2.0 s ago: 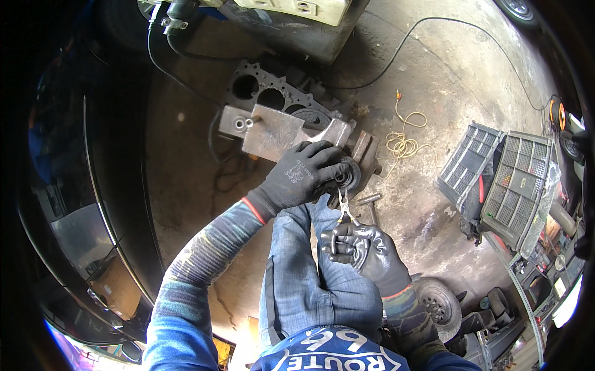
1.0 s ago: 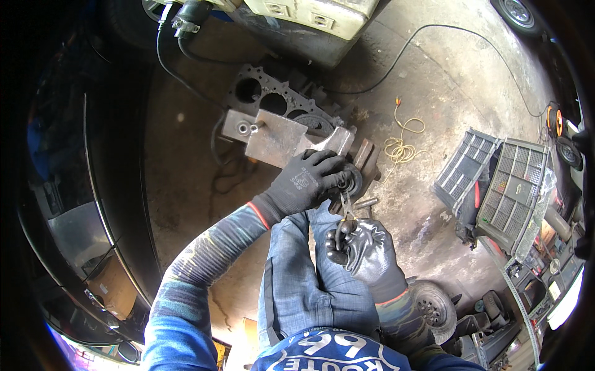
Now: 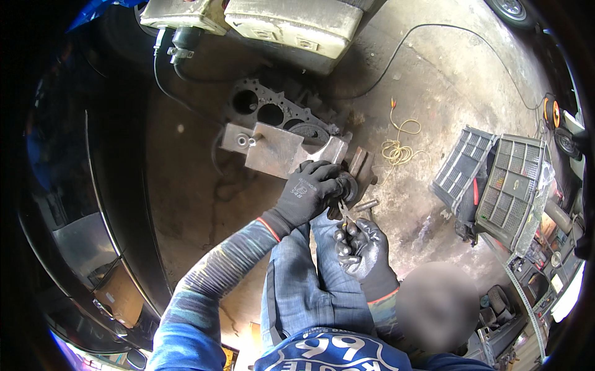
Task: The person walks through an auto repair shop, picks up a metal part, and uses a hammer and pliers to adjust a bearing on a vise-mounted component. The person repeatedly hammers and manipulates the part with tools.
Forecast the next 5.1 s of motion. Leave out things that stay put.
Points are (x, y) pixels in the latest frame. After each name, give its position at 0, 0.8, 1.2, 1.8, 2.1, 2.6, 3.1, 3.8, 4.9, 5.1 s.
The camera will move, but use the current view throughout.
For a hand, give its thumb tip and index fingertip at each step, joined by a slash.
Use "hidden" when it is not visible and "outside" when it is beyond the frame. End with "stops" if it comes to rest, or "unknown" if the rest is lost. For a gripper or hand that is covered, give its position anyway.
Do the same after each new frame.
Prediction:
long-nose metal pliers: (350, 224) (348, 225) (346, 227) (341, 227) (345, 224) (344, 223) (347, 224) (357, 222) (344, 178) (372, 185)
left hand: (332, 198)/(340, 182) (332, 188)/(319, 179) (334, 190)/(324, 177) (329, 190)/(320, 179) (329, 189)/(319, 177) (321, 192)/(314, 185) (322, 196)/(336, 180) (324, 200)/(335, 187) (327, 201)/(336, 182) (324, 200)/(338, 180)
right hand: (362, 217)/(356, 231) (358, 216)/(354, 230) (354, 217)/(351, 230) (354, 235)/(336, 227) (365, 237)/(340, 227) (362, 235)/(338, 224) (366, 236)/(338, 228) (372, 230)/(359, 230) (343, 187)/(351, 187) (364, 196)/(360, 195)

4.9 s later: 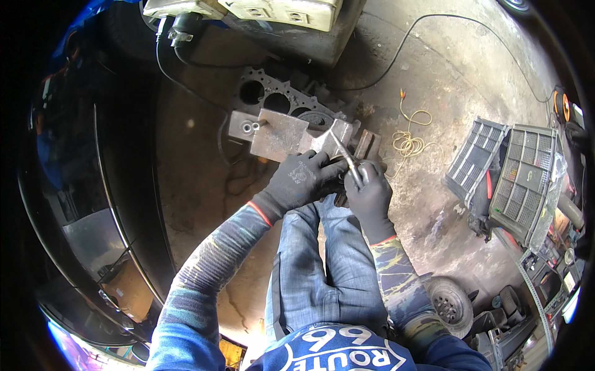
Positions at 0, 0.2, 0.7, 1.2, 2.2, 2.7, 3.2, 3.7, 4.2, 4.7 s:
long-nose metal pliers: (351, 164) (380, 171) (358, 211) (353, 207) (354, 206) (353, 205) (357, 204) (357, 204) (356, 207) (359, 211)
right hand: (350, 174)/(359, 173) (372, 182)/(368, 182) (376, 224)/(349, 224) (375, 217)/(342, 218) (378, 217)/(342, 217) (382, 208)/(341, 217) (387, 200)/(351, 208) (375, 200)/(353, 206) (369, 205)/(348, 209) (371, 208)/(351, 212)

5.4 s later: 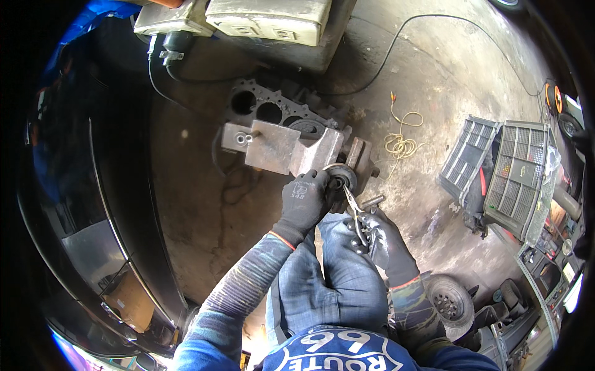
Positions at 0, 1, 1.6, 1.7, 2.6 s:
long-nose metal pliers: (357, 212) (373, 203) (381, 188) (383, 187) hidden
left hand: (332, 192)/(326, 180) (337, 190)/(346, 172) (344, 189)/(352, 169) (345, 189)/(351, 169) (338, 188)/(344, 165)
right hand: (368, 215)/(355, 214) (373, 209)/(374, 214) (396, 204)/(398, 186) (400, 204)/(399, 183) (379, 248)/(381, 251)

